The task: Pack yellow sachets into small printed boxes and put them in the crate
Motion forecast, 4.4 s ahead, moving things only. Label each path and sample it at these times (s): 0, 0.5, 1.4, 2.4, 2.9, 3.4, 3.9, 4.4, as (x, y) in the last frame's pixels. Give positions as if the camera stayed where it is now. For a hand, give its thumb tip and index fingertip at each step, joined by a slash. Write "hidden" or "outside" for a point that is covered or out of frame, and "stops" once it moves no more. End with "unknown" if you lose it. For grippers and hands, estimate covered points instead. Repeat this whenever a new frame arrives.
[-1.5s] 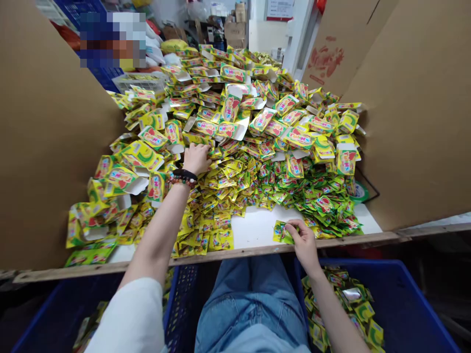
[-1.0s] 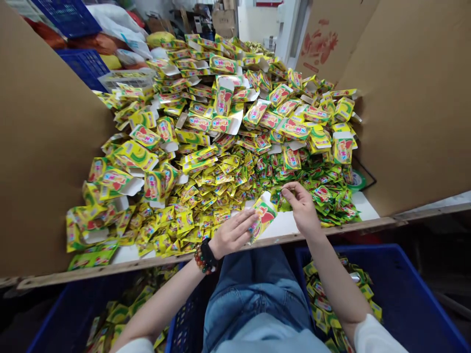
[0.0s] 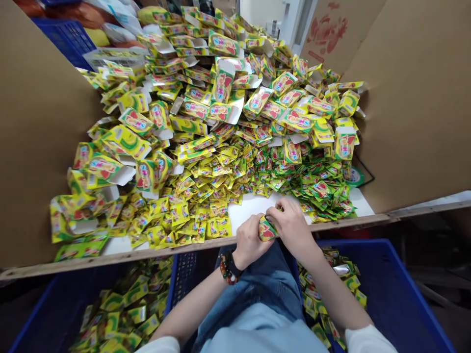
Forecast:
yellow printed box: (196, 145) (196, 145) (196, 145) (196, 145) (196, 145) (196, 145) (200, 141) (245, 211)
bunch of yellow and green sachets: hidden hidden hidden hidden hidden (259, 204) (274, 212) (275, 214)
left hand: (270, 232)/(265, 218) (262, 227)/(259, 214) (271, 240)/(260, 223) (254, 221)/(250, 208) (230, 185)/(233, 186) (262, 212)/(257, 204) (208, 142)/(204, 140) (247, 211)/(245, 207)
right hand: (269, 212)/(266, 216) (265, 225)/(255, 221) (261, 230)/(254, 220) (303, 242)/(297, 236) (274, 186)/(269, 189) (258, 204)/(259, 196) (276, 209)/(277, 204) (277, 208)/(280, 202)

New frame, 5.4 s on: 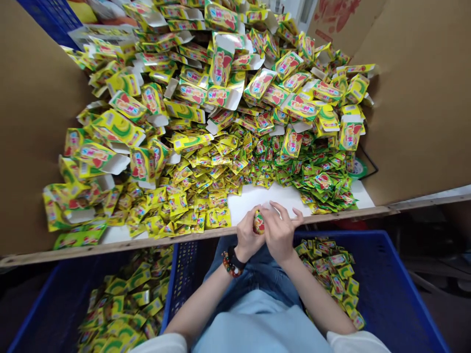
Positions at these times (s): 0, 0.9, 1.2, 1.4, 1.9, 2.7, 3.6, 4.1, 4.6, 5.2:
yellow printed box: (192, 140) (192, 140) (192, 140) (192, 140) (192, 140) (192, 140) (200, 132) (260, 214) (266, 222) (263, 221)
bunch of yellow and green sachets: hidden hidden hidden hidden hidden (274, 189) (274, 202) (274, 202) (274, 216) hidden
left hand: (267, 225)/(261, 207) (267, 225)/(258, 206) (264, 224)/(258, 207) (264, 226)/(255, 208) (243, 204)/(243, 197) (241, 169)/(243, 170) (202, 137)/(202, 133) (263, 224)/(261, 201) (268, 229)/(267, 208) (271, 226)/(264, 208)
right hand: (265, 216)/(256, 208) (258, 215)/(254, 207) (258, 225)/(255, 205) (258, 226)/(254, 206) (308, 228)/(303, 225) (276, 186)/(270, 186) (277, 198)/(274, 191) (278, 200)/(277, 193) (276, 211)/(269, 214) (267, 212)/(258, 205)

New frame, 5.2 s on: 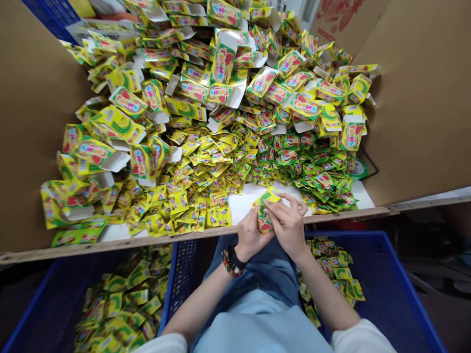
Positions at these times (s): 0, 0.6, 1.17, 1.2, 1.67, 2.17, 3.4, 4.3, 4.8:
yellow printed box: (264, 220) (261, 221) (260, 221) (260, 221) (261, 219) (353, 261) hidden hidden hidden
yellow printed box: (267, 197) (267, 197) (267, 197) (267, 197) (267, 197) (267, 197) (267, 197) (270, 209) (276, 195)
bunch of yellow and green sachets: hidden hidden hidden hidden hidden hidden (264, 201) (290, 217) (302, 206)
left hand: (272, 225)/(265, 207) (268, 222)/(259, 204) (265, 225)/(258, 206) (266, 225)/(258, 206) (262, 223)/(258, 208) (255, 205)/(254, 203) (253, 198)/(258, 197) (262, 214)/(262, 200) (262, 203)/(266, 200)
right hand: (268, 211)/(259, 204) (267, 218)/(261, 204) (259, 220)/(254, 207) (259, 219)/(254, 207) (257, 222)/(252, 205) (303, 214)/(298, 208) (271, 204)/(277, 207) (288, 214)/(286, 213) (304, 204)/(305, 201)

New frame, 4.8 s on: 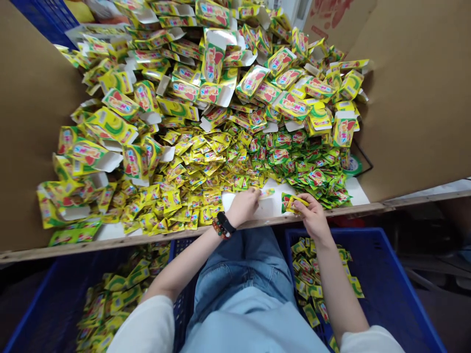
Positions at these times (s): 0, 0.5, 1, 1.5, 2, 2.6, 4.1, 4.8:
yellow printed box: (263, 193) (238, 204) (249, 216) (258, 223) (253, 224) (249, 217) hidden hidden
bunch of yellow and green sachets: (293, 204) (271, 208) (288, 211) (268, 217) (262, 216) hidden hidden hidden
bunch of yellow and green sachets: hidden hidden hidden hidden hidden hidden (247, 183) (246, 198)
left hand: (255, 202)/(259, 199) (251, 210)/(249, 209) (256, 237)/(246, 200) (261, 230)/(260, 210) (266, 226)/(261, 209) (264, 225)/(252, 203) (242, 191)/(244, 183) (241, 200)/(235, 194)
right hand: (294, 201)/(296, 199) (271, 207)/(277, 205) (283, 210)/(288, 207) (277, 214)/(265, 213) (264, 215)/(261, 215) (264, 215)/(264, 196) (254, 186)/(248, 177) (250, 198)/(255, 193)

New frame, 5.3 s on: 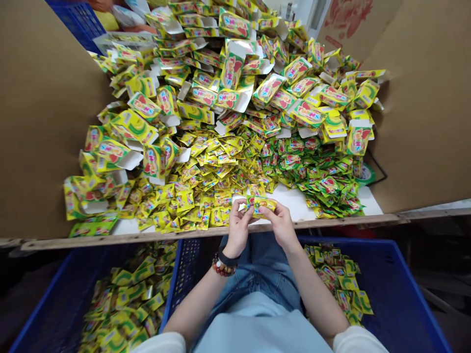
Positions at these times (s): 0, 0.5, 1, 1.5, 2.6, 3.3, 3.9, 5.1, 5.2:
yellow printed box: (115, 155) (117, 169) (237, 196) (252, 212) (265, 224) (264, 225) (263, 221) stops
bunch of yellow and green sachets: (260, 205) (283, 206) (258, 212) (277, 206) (272, 215) hidden hidden hidden hidden
left hand: (257, 207)/(253, 204) (171, 167)/(143, 159) (244, 194)/(246, 196) (253, 216)/(254, 200) (270, 227)/(266, 213) (272, 230)/(264, 211) (269, 225)/(265, 210) (268, 228)/(261, 210) (269, 227)/(261, 209)
right hand: (259, 206)/(261, 200) (284, 205)/(289, 200) (257, 219)/(249, 209) (276, 208)/(277, 201) (275, 215)/(267, 206) (267, 219)/(275, 196) (266, 221)/(262, 208) (260, 229)/(264, 206) (260, 229)/(266, 206)

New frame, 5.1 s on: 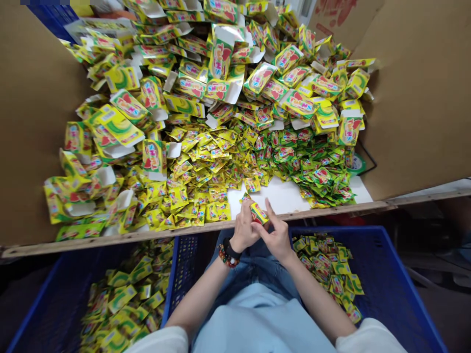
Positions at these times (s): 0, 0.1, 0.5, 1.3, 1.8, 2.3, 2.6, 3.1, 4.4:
yellow printed box: (258, 212) (257, 212) (255, 212) (253, 220) (256, 232) (258, 239) (258, 239) (258, 222) (256, 224)
left hand: (264, 221)/(256, 203) (264, 220)/(256, 203) (264, 222)/(258, 203) (261, 229)/(259, 209) (264, 243)/(265, 224) (265, 254)/(268, 237) (263, 254)/(266, 238) (268, 229)/(260, 209) (264, 226)/(257, 225)
right hand: (255, 222)/(259, 199) (255, 222)/(260, 199) (254, 225)/(254, 202) (260, 230)/(250, 219) (264, 241)/(255, 238) (267, 248)/(259, 246) (266, 248)/(260, 250) (264, 231)/(260, 226) (261, 217)/(259, 211)

